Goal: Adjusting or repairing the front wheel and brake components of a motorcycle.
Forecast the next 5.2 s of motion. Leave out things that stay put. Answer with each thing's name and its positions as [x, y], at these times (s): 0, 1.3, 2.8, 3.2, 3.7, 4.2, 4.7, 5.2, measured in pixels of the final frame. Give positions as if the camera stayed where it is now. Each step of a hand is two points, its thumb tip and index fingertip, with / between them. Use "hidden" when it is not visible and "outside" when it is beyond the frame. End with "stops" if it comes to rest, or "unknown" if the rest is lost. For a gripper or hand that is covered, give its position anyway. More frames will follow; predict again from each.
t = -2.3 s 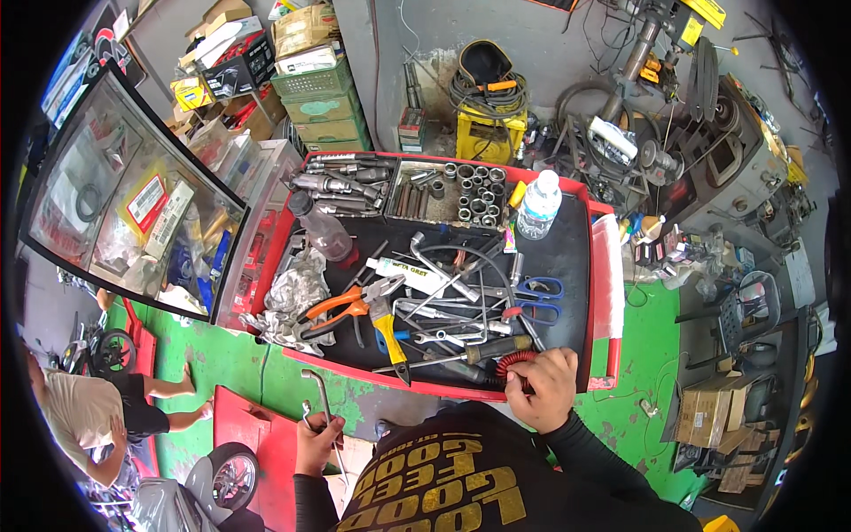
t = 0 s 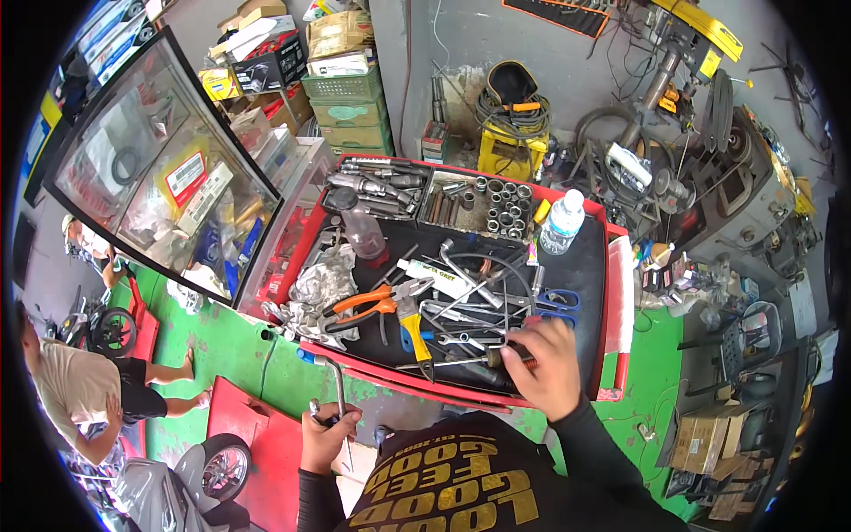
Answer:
bunch of steel wrenches (L-shaped socket wrench and spanner): [340, 410] [309, 422] [254, 428] [252, 428] [246, 430] [249, 438] [247, 440] [256, 434]
left hand: [355, 418]/[356, 416] [324, 424]/[326, 420] [263, 426]/[265, 424] [261, 426]/[260, 425] [249, 423]/[250, 421] [239, 416]/[247, 421] [239, 418]/[243, 420] [250, 417]/[251, 417]
right hand: [512, 351]/[513, 339] [456, 324]/[461, 330] [440, 443]/[440, 440] [437, 445]/[436, 442] [431, 448]/[430, 446] stops

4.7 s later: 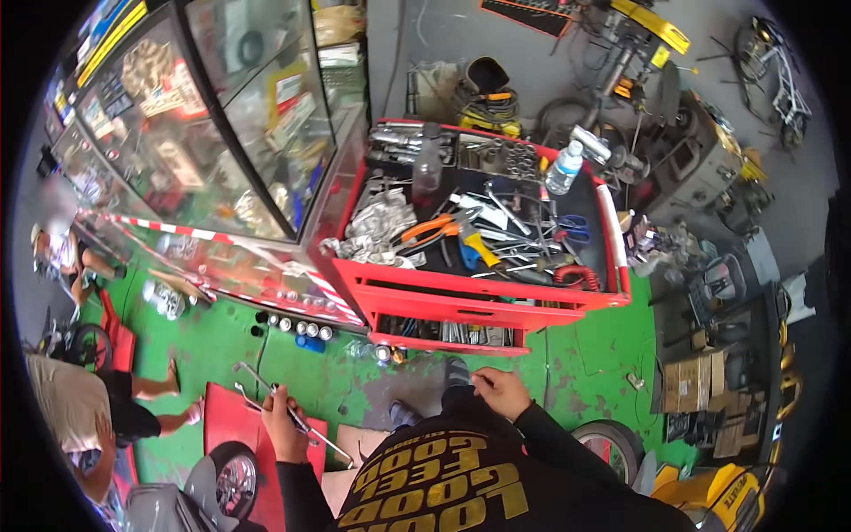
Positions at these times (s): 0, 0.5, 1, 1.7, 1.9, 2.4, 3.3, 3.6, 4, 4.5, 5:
bunch of steel wrenches (L-shaped socket wrench and spanner): [290, 415] [298, 408] [292, 401] [305, 412] [301, 414] [282, 414] [246, 393] [258, 396] [264, 417] [254, 454] [262, 464]
red tool cart drawer: [448, 335] [448, 335] [448, 335] [448, 335] [448, 335] [448, 335] [448, 335] [450, 334] [447, 340] [430, 343] [430, 343]
left hand: [279, 391]/[282, 393] [289, 388]/[290, 389] [285, 381]/[286, 382] [292, 391]/[295, 391] [287, 393]/[288, 390] [271, 397]/[275, 399] [237, 376]/[240, 376] [247, 378]/[250, 377] [262, 412]/[262, 407] [268, 457]/[268, 455] [278, 472]/[279, 474]
right hand: [479, 380]/[476, 379] [487, 374]/[484, 375] [496, 342]/[496, 342] [497, 337]/[497, 337] [496, 336]/[496, 336] [486, 328]/[485, 331] [450, 352]/[454, 335] [457, 359]/[466, 339] [468, 372]/[473, 361] [476, 359]/[484, 353] [432, 310]/[437, 303]

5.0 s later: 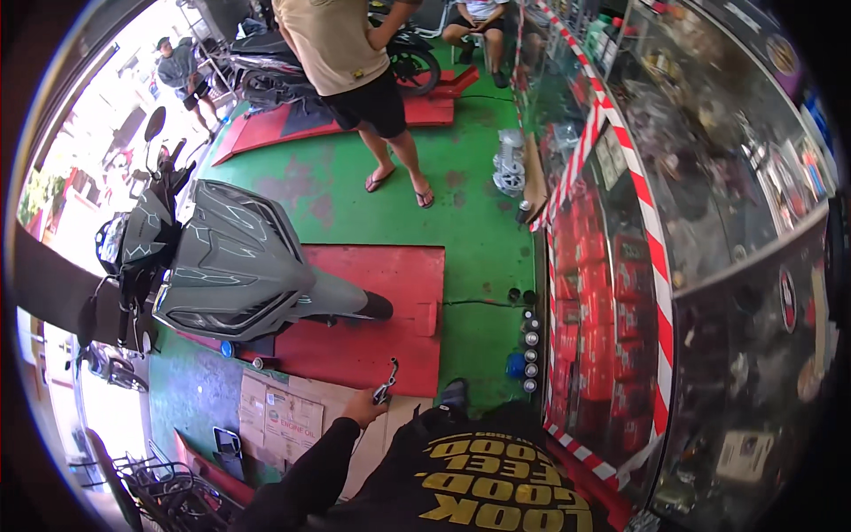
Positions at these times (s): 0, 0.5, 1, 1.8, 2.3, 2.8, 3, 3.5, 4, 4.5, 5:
bunch of steel wrenches (L-shaped socket wrench and spanner): [386, 386] [389, 370] [406, 332] [412, 257] [409, 200] [445, 298] [449, 329] [437, 274] [430, 283] [422, 295] [422, 295]
left hand: [383, 409]/[380, 405] [400, 383]/[397, 384] [418, 335]/[414, 339] [419, 240]/[417, 244] [411, 185]/[409, 192] [443, 277]/[446, 282] [448, 316]/[450, 320] [428, 266]/[429, 268] [423, 277]/[424, 278] [431, 307]/[433, 307] [526, 433]/[523, 444]
right hand: [557, 489]/[562, 489] [566, 363]/[573, 359] [549, 232]/[550, 239] [478, 154]/[480, 158] [415, 153]/[417, 160] [420, 185]/[422, 191] [437, 173]/[441, 176] [458, 197]/[453, 196] [449, 186]/[438, 191] [446, 209]/[439, 210] [403, 295]/[399, 296]

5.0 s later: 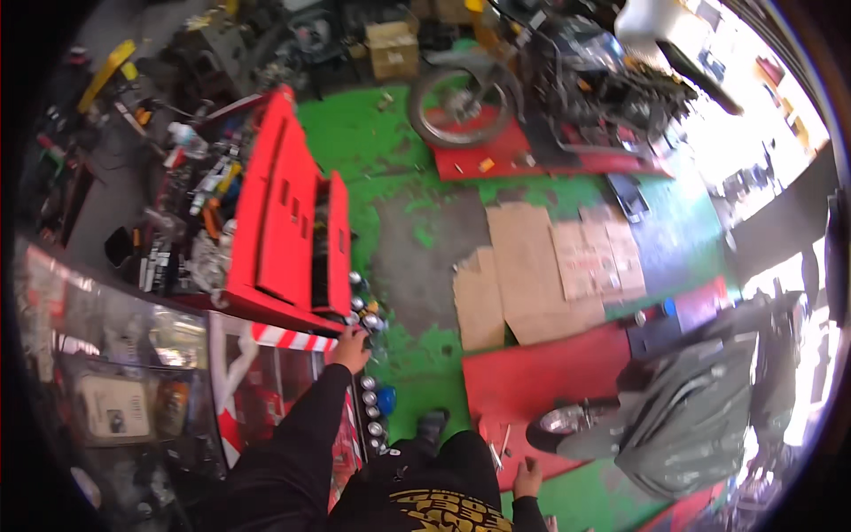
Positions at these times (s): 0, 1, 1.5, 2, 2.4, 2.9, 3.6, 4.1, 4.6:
red tool cart drawer: [331, 246] [331, 246] [331, 246] [331, 246] [331, 246] [331, 246] [331, 246] [344, 249] [363, 252]
left hand: [365, 354]/[366, 341] [347, 292]/[334, 282] [345, 293]/[335, 295] [413, 291]/[407, 307] [440, 271]/[437, 289] [459, 269]/[458, 287] [461, 280]/[461, 298] [488, 284]/[484, 303] [509, 289]/[504, 308]
right hand: [522, 464]/[525, 461] [457, 116]/[460, 116] [279, 96]/[280, 96] [241, 101]/[239, 100] [247, 130]/[232, 133] [243, 121]/[226, 124] [246, 119]/[236, 117] [358, 225]/[340, 222] [366, 225]/[363, 217]

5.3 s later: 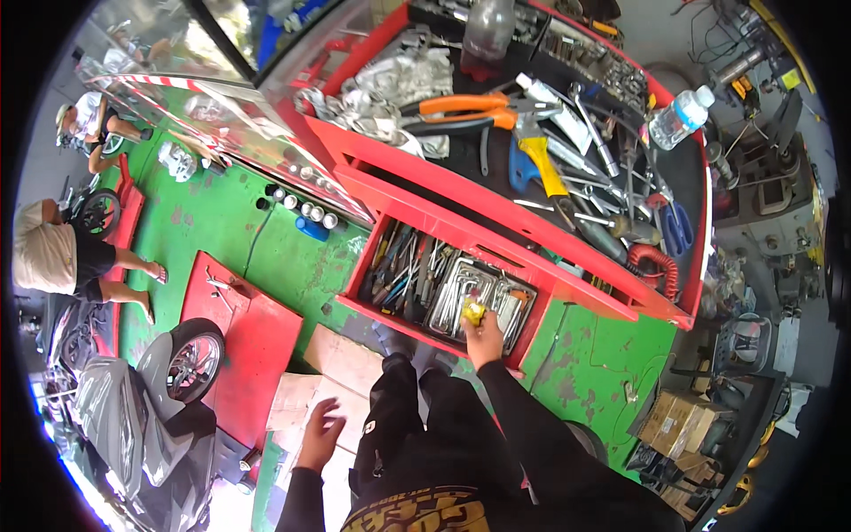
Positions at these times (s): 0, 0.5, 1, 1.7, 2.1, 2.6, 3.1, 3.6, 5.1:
hex key set in yellow holder: [473, 311] [321, 412] [231, 380] [136, 322] [129, 313] [172, 297] [198, 295] [237, 292] [108, 263]
long dark-handled screwdriver: [614, 226] [614, 226] [614, 226] [614, 226] [614, 226] [614, 226] [614, 226] [614, 226] [155, 222]
red tool cart drawer: [443, 289] [443, 289] [454, 284] [437, 245] [437, 245] [437, 245] hidden hidden hidden
left hand: [344, 424]/[335, 400] [342, 423]/[327, 395] [258, 393]/[247, 368] [151, 325]/[153, 307] [159, 319]/[149, 297] [185, 298]/[192, 291] [203, 295]/[212, 296] [250, 286]/[260, 282] [134, 261]/[147, 244]
right hand: [465, 322]/[477, 321] [440, 352]/[437, 356] [472, 319]/[470, 319] [159, 273]/[166, 269] [136, 319]/[145, 312] [256, 247]/[272, 258] [454, 250]/[449, 259] [595, 243]/[601, 261] [177, 243]/[184, 254]

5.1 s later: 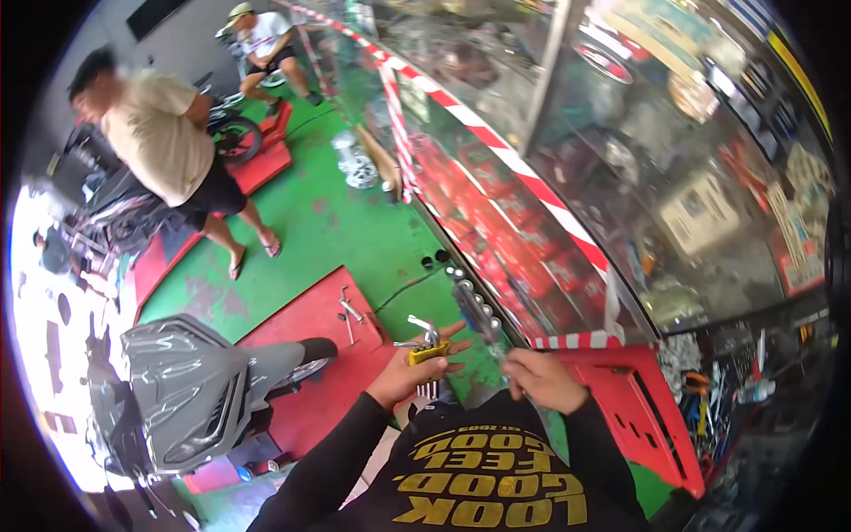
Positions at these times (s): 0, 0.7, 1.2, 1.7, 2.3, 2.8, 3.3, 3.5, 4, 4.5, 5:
hex key set in yellow holder: [427, 354] [278, 266] [252, 181] [213, 181] [260, 213] [316, 274] [319, 285] stops
long dark-handled screwdriver: [489, 335] [276, 271] [253, 204] [212, 207] [258, 232] [317, 289] [318, 297] stops
single long hex key: hidden hidden hidden hidden [196, 192] [282, 269] [289, 307] [291, 310] [297, 311] stops
left hand: [444, 356]/[457, 341] [301, 278]/[294, 274] [289, 198]/[276, 202] [246, 195]/[233, 204] [283, 213]/[277, 229] [330, 269]/[329, 282] [330, 285]/[328, 294] [328, 292]/[330, 298] [362, 320]/[365, 322] [367, 316]/[368, 319] [357, 297]/[362, 295]
right hand: [509, 370]/[509, 381] [435, 237]/[429, 230] [275, 194]/[270, 191] [234, 176]/[235, 180] [188, 185]/[191, 189] [276, 278]/[278, 281] [280, 313]/[283, 316] [283, 316]/[286, 319] [289, 318]/[293, 321] stops

